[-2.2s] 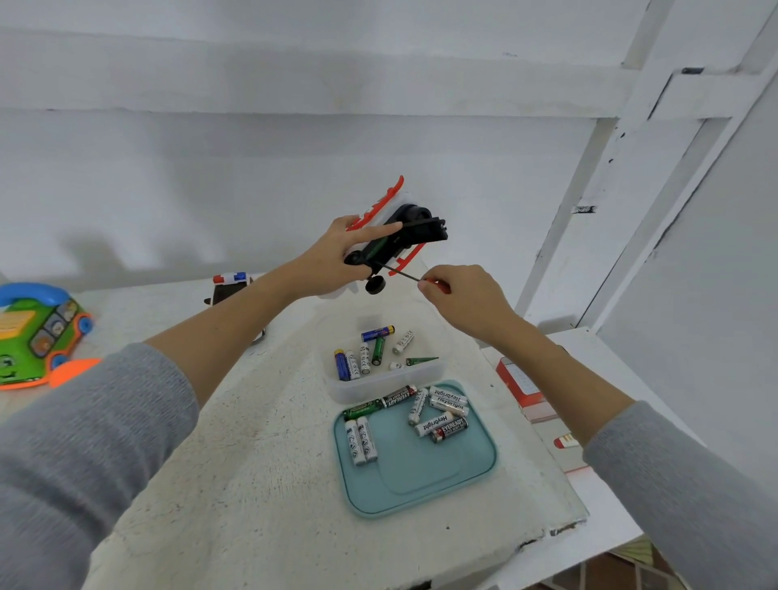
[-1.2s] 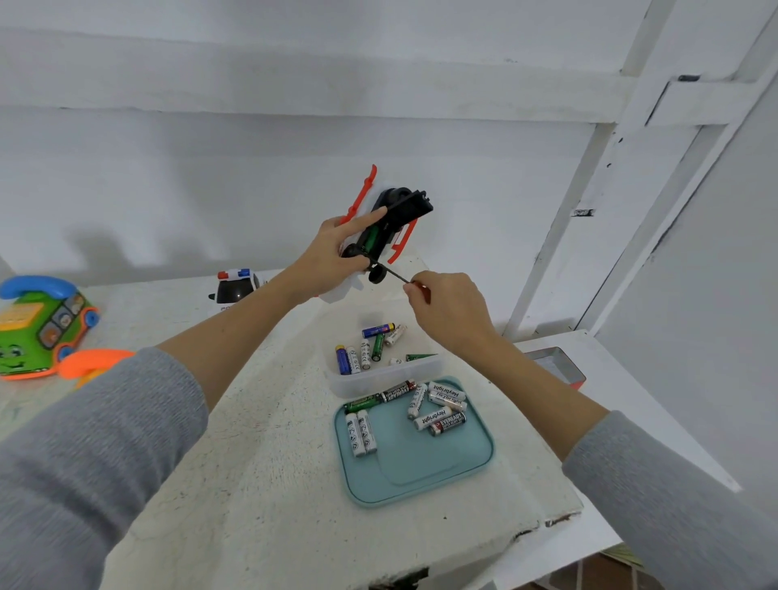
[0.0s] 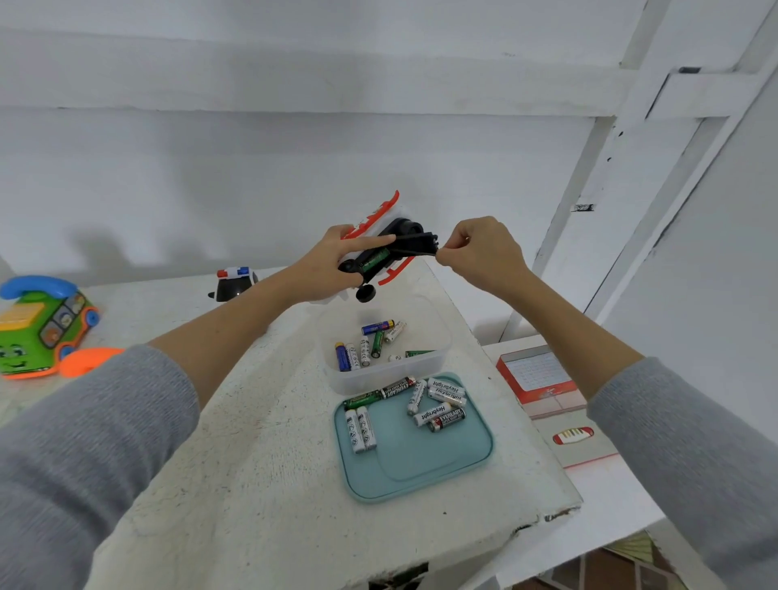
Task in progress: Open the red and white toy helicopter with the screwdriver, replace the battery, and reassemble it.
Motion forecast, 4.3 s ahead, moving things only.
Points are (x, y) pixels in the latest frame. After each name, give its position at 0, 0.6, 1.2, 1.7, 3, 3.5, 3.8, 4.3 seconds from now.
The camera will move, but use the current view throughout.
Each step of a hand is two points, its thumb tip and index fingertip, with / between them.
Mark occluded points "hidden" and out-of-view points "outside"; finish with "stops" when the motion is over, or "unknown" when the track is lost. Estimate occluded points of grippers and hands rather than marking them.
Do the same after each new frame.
red and white toy helicopter: (383, 247) (372, 238) (230, 287) (193, 336) (188, 342) stops
red-handled screwdriver: (447, 249) (437, 281) (293, 429) (266, 487) (259, 474) stops
green battery: (374, 259) (411, 342) stops
white AA battery: (366, 427) (366, 427) (366, 427) hidden (362, 415) (196, 338) (191, 341) (192, 344)
left hand: (357, 275)/(390, 233) (349, 268)/(374, 220) (227, 328)/(211, 262) (200, 377)/(165, 313) (198, 381)/(158, 320) (196, 382)/(153, 320) (195, 381)/(150, 321) (200, 381)/(160, 317)
right hand: (443, 255)/(447, 258) (441, 281)/(445, 285) (304, 430)/(294, 424) (275, 484)/(263, 472) (362, 420)/(356, 405) (216, 324)/(196, 316) (203, 333)/(187, 325) (201, 348)/(188, 349)

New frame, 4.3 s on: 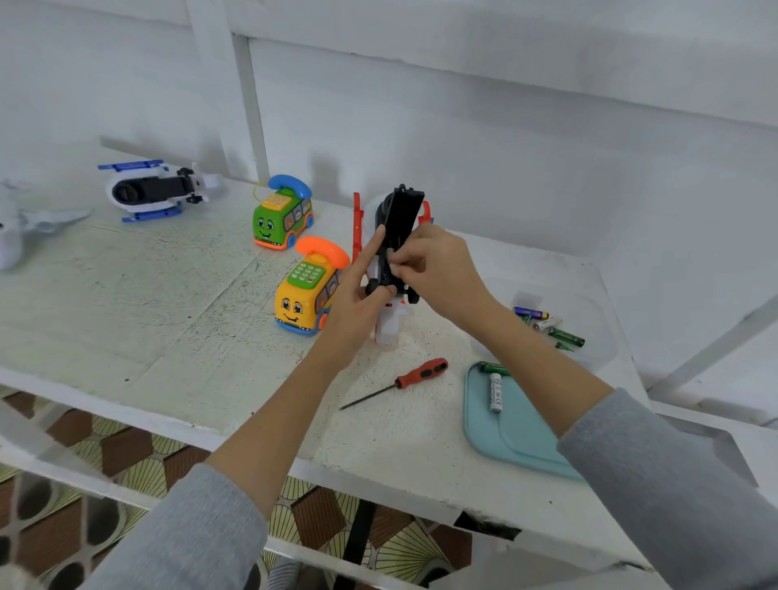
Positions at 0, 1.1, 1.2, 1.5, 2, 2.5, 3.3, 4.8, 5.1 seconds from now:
white AA battery: (496, 392) (496, 392) (496, 392) (496, 392) (497, 395) (504, 401) (411, 259) stops
left hand: (387, 289)/(382, 228) (395, 291)/(387, 229) (395, 291)/(386, 229) (390, 293)/(384, 231) (391, 294)/(384, 234) (390, 293)/(382, 233) (392, 294)/(381, 232) (402, 290)/(400, 227) (391, 289)/(385, 229)
right hand: (399, 263)/(390, 260) (402, 262)/(394, 268) (401, 265)/(394, 271) (461, 286)/(449, 277) (491, 395)/(488, 365) (490, 404)/(493, 374) (422, 256)/(417, 251) (414, 268)/(399, 258) (489, 298)/(477, 291)

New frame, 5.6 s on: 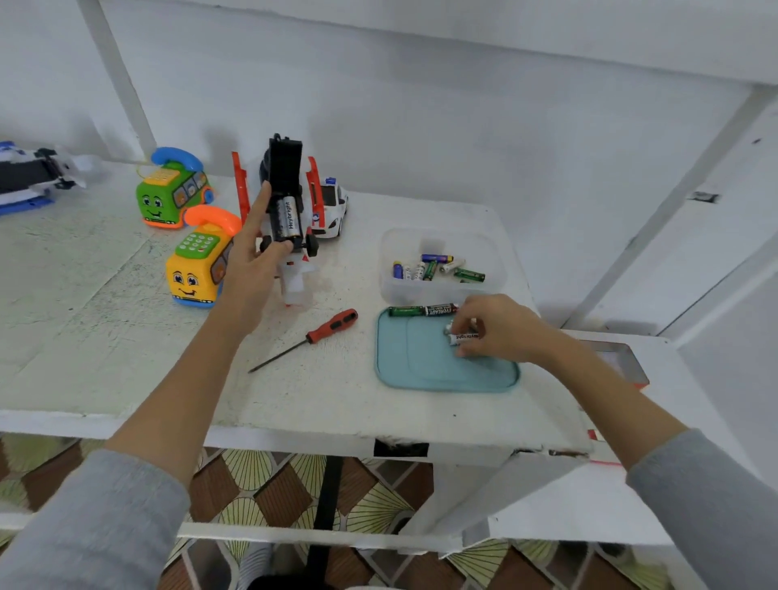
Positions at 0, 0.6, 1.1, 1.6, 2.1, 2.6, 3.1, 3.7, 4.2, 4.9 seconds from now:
white AA battery: (464, 338) (457, 336) (349, 215) (281, 203) (273, 203) (268, 207) hidden hidden hidden hidden
left hand: (284, 246)/(269, 184) (286, 248)/(268, 187) (284, 247)/(266, 184) (286, 248)/(266, 184) (285, 248)/(267, 183) (282, 247)/(265, 184) (282, 249)/(268, 183) (291, 240)/(261, 178) (278, 242)/(257, 187) (299, 244)/(253, 185)
right hand: (456, 350)/(455, 333) (447, 337)/(444, 332) (350, 215)/(343, 213) (286, 212)/(290, 184) (282, 213)/(285, 203) (280, 221)/(285, 221) (309, 134)/(296, 125) (296, 220)/(291, 208) (298, 231)/(292, 221) (305, 237)/(290, 212)

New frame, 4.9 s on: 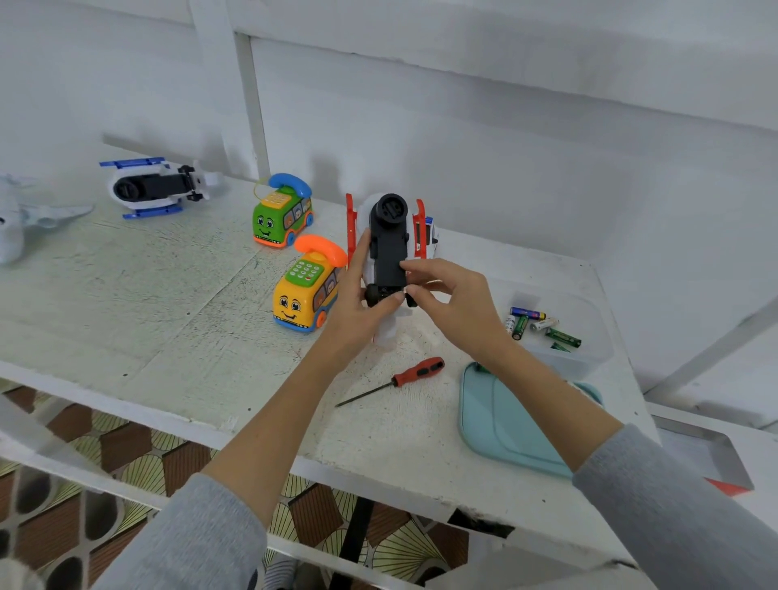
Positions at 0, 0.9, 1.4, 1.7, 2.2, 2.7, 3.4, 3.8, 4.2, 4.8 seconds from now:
red-handled screwdriver: (395, 381) (396, 382) (464, 314) (468, 293) (459, 293) (439, 267) (446, 269) (446, 270) (452, 272) (455, 278)
right hand: (412, 284)/(402, 258) (416, 384)/(407, 358) (476, 336)/(472, 316) (479, 296)/(471, 285) (468, 284)/(457, 279) (442, 244)/(436, 244) (448, 258)/(453, 247) (446, 251)/(457, 244) (455, 258)/(466, 241) (463, 268)/(477, 256)

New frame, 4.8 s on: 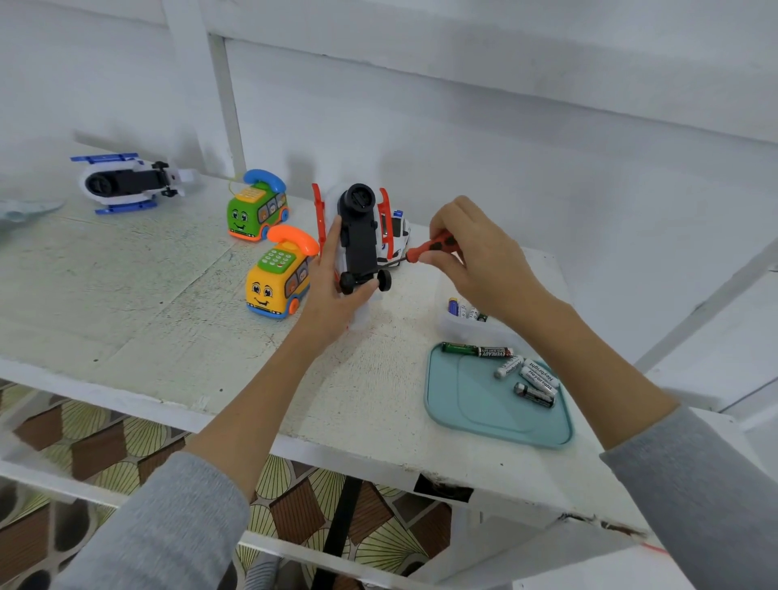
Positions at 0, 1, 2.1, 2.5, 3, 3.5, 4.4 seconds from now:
red and white toy helicopter: (357, 242) (369, 245) (368, 244) (360, 241) (356, 239) (356, 240) (133, 150)
red-handled screwdriver: (412, 254) (410, 247) (432, 259) (420, 329) (384, 373) (372, 382) (372, 382)
left hand: (375, 278)/(340, 220) (386, 282)/(352, 218) (382, 284)/(351, 220) (371, 281)/(343, 224) (367, 277)/(336, 221) (370, 276)/(331, 216) (144, 210)/(87, 129)
right hand: (421, 247)/(434, 236) (413, 241)/(416, 228) (437, 249)/(435, 242) (427, 329)/(421, 320) (390, 376)/(386, 366) (405, 322)/(397, 312) (144, 130)/(170, 90)

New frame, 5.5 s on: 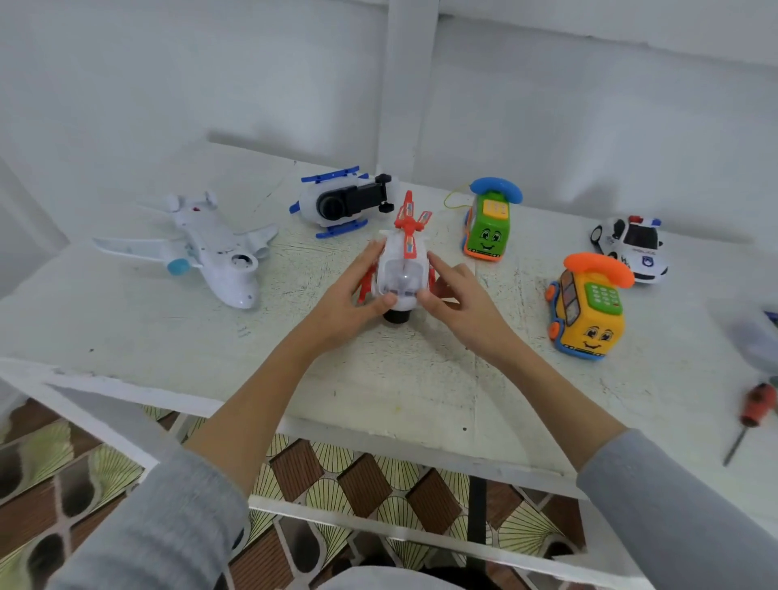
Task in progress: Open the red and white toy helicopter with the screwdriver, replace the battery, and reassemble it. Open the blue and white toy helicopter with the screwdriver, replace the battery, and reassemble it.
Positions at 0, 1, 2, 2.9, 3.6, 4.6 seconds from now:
blue and white toy helicopter: (343, 201) (343, 201) (339, 180) (457, 16) outside outside
left hand: (400, 291)/(384, 237) (343, 243)/(323, 178) (335, 176)/(307, 142) outside outside outside
right hand: (416, 285)/(428, 247) (454, 203)/(452, 184) (360, 176)/(336, 161) (462, 31)/outside outside outside

